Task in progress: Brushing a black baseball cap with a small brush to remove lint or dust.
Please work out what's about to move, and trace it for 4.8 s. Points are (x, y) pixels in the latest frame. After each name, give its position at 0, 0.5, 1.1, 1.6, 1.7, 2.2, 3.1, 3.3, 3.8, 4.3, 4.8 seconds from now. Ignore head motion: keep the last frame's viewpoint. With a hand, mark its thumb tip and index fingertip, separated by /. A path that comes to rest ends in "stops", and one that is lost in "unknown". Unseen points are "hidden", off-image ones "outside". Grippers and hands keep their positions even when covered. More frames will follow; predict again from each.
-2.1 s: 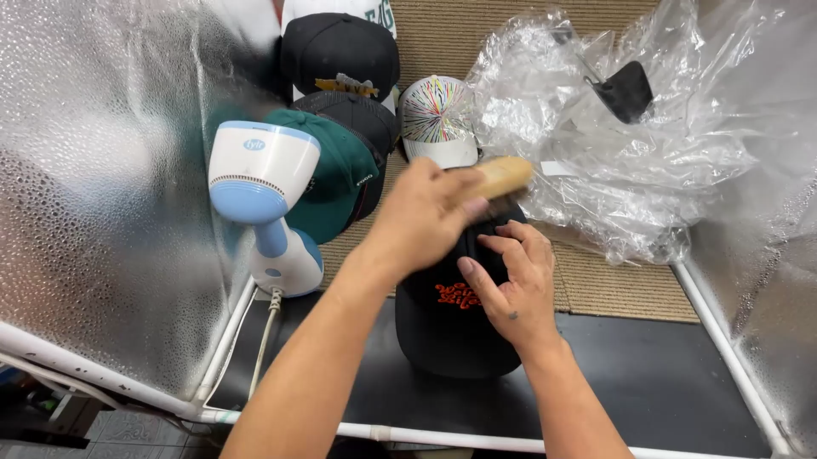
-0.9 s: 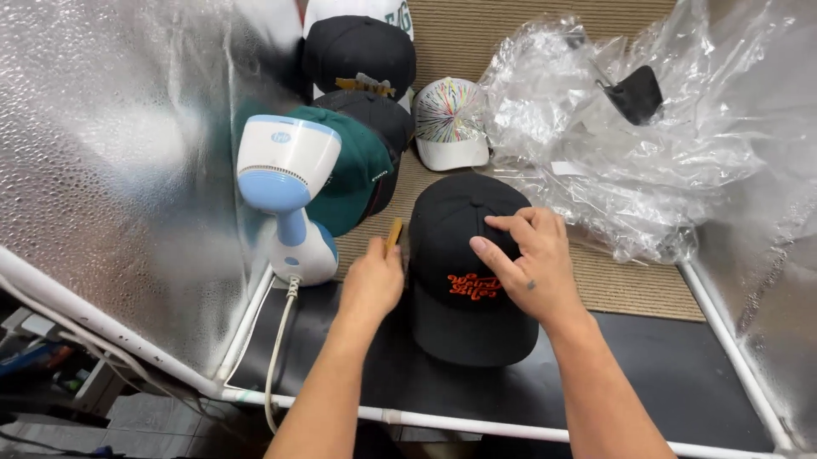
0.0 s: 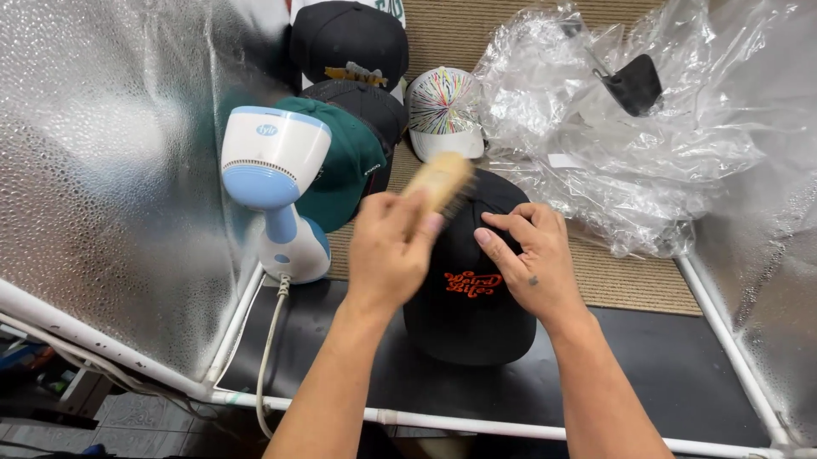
wooden bristle brush: (438, 187) (418, 185) (461, 177) (422, 164) (401, 192) (411, 175) (509, 172) (491, 165) (456, 152) (453, 165) (464, 165)
left hand: (434, 217)/(425, 198) (411, 212)/(401, 191) (454, 209)/(446, 185) (419, 175)/(412, 165) (396, 200)/(391, 200) (405, 189)/(397, 179) (492, 172)/(491, 162) (404, 190)/(398, 198) (446, 154)/(445, 154) (462, 161)/(450, 163) (442, 175)/(447, 166)

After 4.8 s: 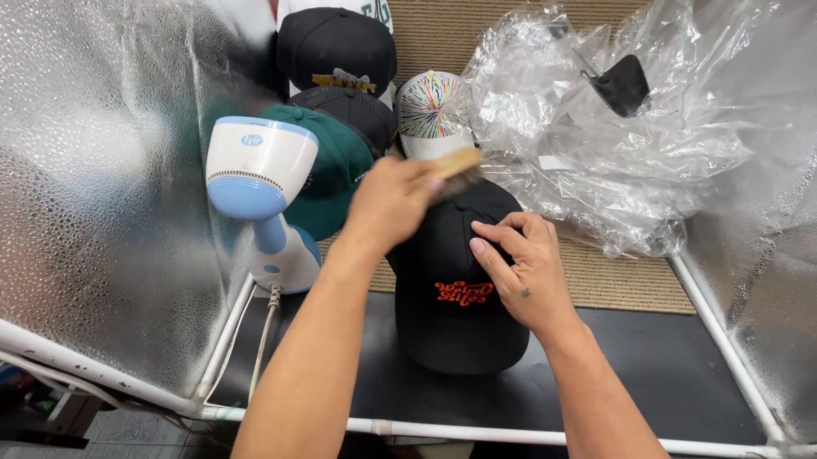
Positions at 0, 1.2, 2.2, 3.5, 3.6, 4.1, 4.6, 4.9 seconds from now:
wooden bristle brush: (451, 171) (379, 224) (400, 166) (378, 235) (380, 216) (380, 244) (368, 217) (425, 175)
left hand: (429, 182)/(434, 172) (377, 236)/(372, 237) (408, 187)/(395, 176) (379, 248)/(371, 242) (380, 243)/(366, 222) (378, 256)/(374, 257) (366, 237)/(355, 223) (431, 177)/(430, 159)

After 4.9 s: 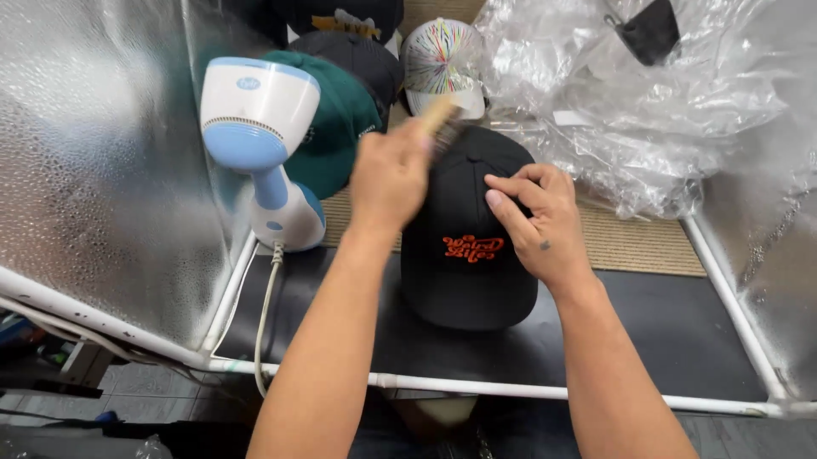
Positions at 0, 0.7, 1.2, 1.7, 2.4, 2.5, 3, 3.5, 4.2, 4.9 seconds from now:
wooden bristle brush: (437, 128) (476, 161) (484, 123) (443, 133) (447, 181) (470, 162) (480, 167) (559, 192) (405, 260) (592, 295)
left hand: (444, 128)/(442, 110) (437, 178)/(404, 132) (421, 279)/(391, 254) (424, 278)/(412, 261) (424, 277)/(408, 259) (425, 280)/(410, 262) (426, 279)/(410, 260) (426, 277)/(412, 258) (440, 304)/(423, 260) (426, 315)/(423, 267)
right hand: (494, 196)/(491, 182) (503, 167)/(486, 145) (503, 122)/(499, 133) (466, 133)/(455, 121) (466, 212)/(460, 179) (498, 188)/(492, 156) (490, 202)/(493, 166) (580, 215)/(585, 180) (428, 289)/(407, 267) (626, 332)/(610, 293)

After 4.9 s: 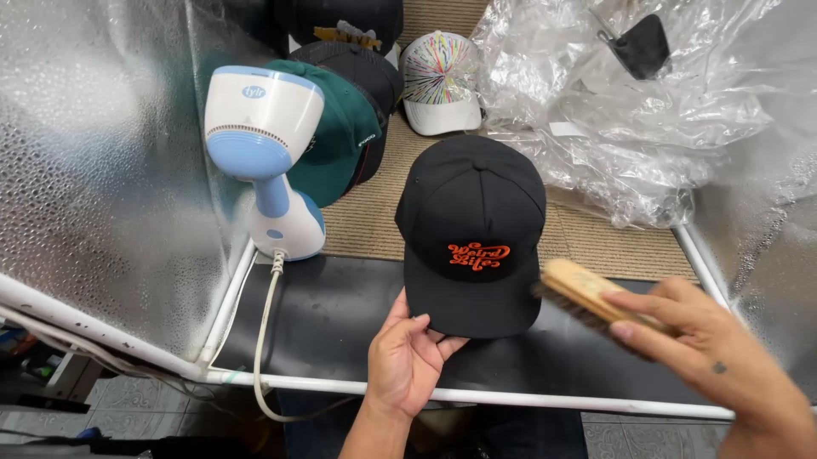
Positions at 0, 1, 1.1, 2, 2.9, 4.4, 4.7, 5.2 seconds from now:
wooden bristle brush: (590, 298) (522, 305) (573, 288) (423, 278) (541, 149) (601, 239) (485, 194) (529, 184)
left hand: (427, 319)/(423, 271) (446, 327)/(439, 288) (447, 325)/(440, 292) (458, 321)/(436, 282) (451, 323)/(443, 299) (441, 322)/(435, 296) (443, 323)/(433, 302) (458, 252)/(429, 208)
right hand: (624, 334)/(606, 296) (554, 342)/(538, 312) (596, 325)/(585, 297) (454, 295)/(426, 289) (545, 184)/(551, 160) (599, 285)/(619, 250) (499, 239)/(498, 211) (559, 214)/(558, 180)

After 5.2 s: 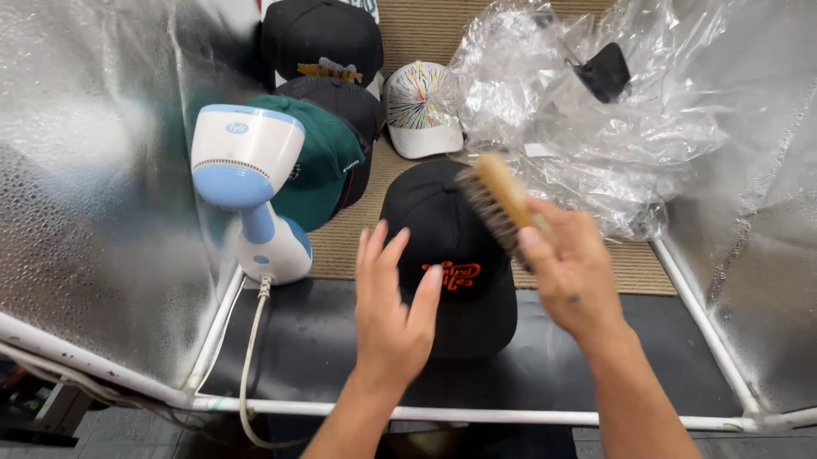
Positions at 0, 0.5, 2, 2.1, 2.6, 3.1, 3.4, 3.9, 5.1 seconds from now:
wooden bristle brush: (500, 207) (496, 185) (509, 182) (510, 183) (496, 167) (481, 151) (529, 180) (530, 238) (523, 210)
left hand: (433, 274)/(406, 233) (443, 223)/(420, 193) (434, 230)/(417, 199) stops
right hand: (529, 235)/(528, 202) (518, 216)/(516, 182) (518, 180)/(518, 190) (520, 181)/(522, 192) (506, 203)/(508, 210) (495, 153)/(491, 155) (543, 191)/(536, 188) (542, 246)/(536, 237) (543, 223)/(548, 201)

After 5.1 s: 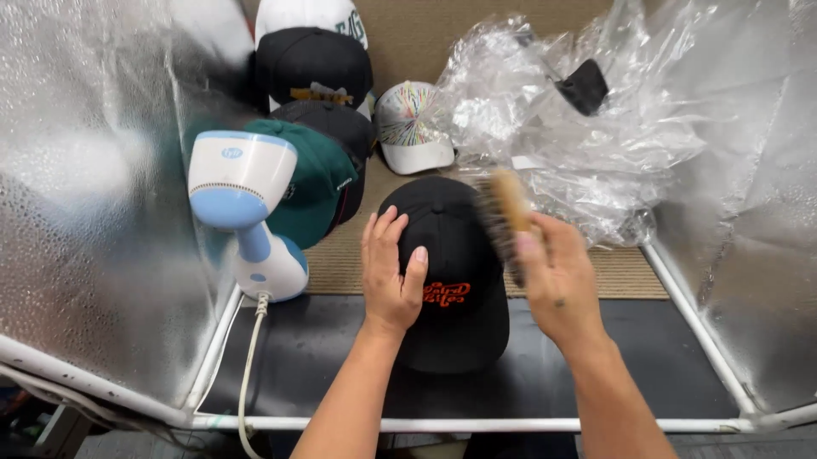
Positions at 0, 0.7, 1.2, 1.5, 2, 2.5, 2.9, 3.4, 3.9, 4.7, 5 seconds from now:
wooden bristle brush: (507, 222) (521, 243) (482, 185) (516, 227) (515, 253) (456, 189) (392, 190) (447, 162) (478, 186) (392, 192) (462, 163)
left hand: (421, 250)/(405, 218) (422, 248)/(406, 216) (423, 248)/(407, 217) (422, 249)/(408, 217) (422, 249)/(406, 218) (455, 209)/(444, 174) (387, 189)/(378, 199) (443, 166)/(436, 160) (468, 199)/(463, 180) (394, 193)/(385, 198) (456, 175)/(447, 160)
right hand: (526, 234)/(531, 213) (532, 253)/(533, 244) (498, 187)/(497, 191) (530, 233)/(531, 240) (509, 228)/(504, 241) (458, 200)/(464, 181) (444, 261)/(458, 231) (440, 273)/(458, 238) (440, 266)/(458, 231) stops

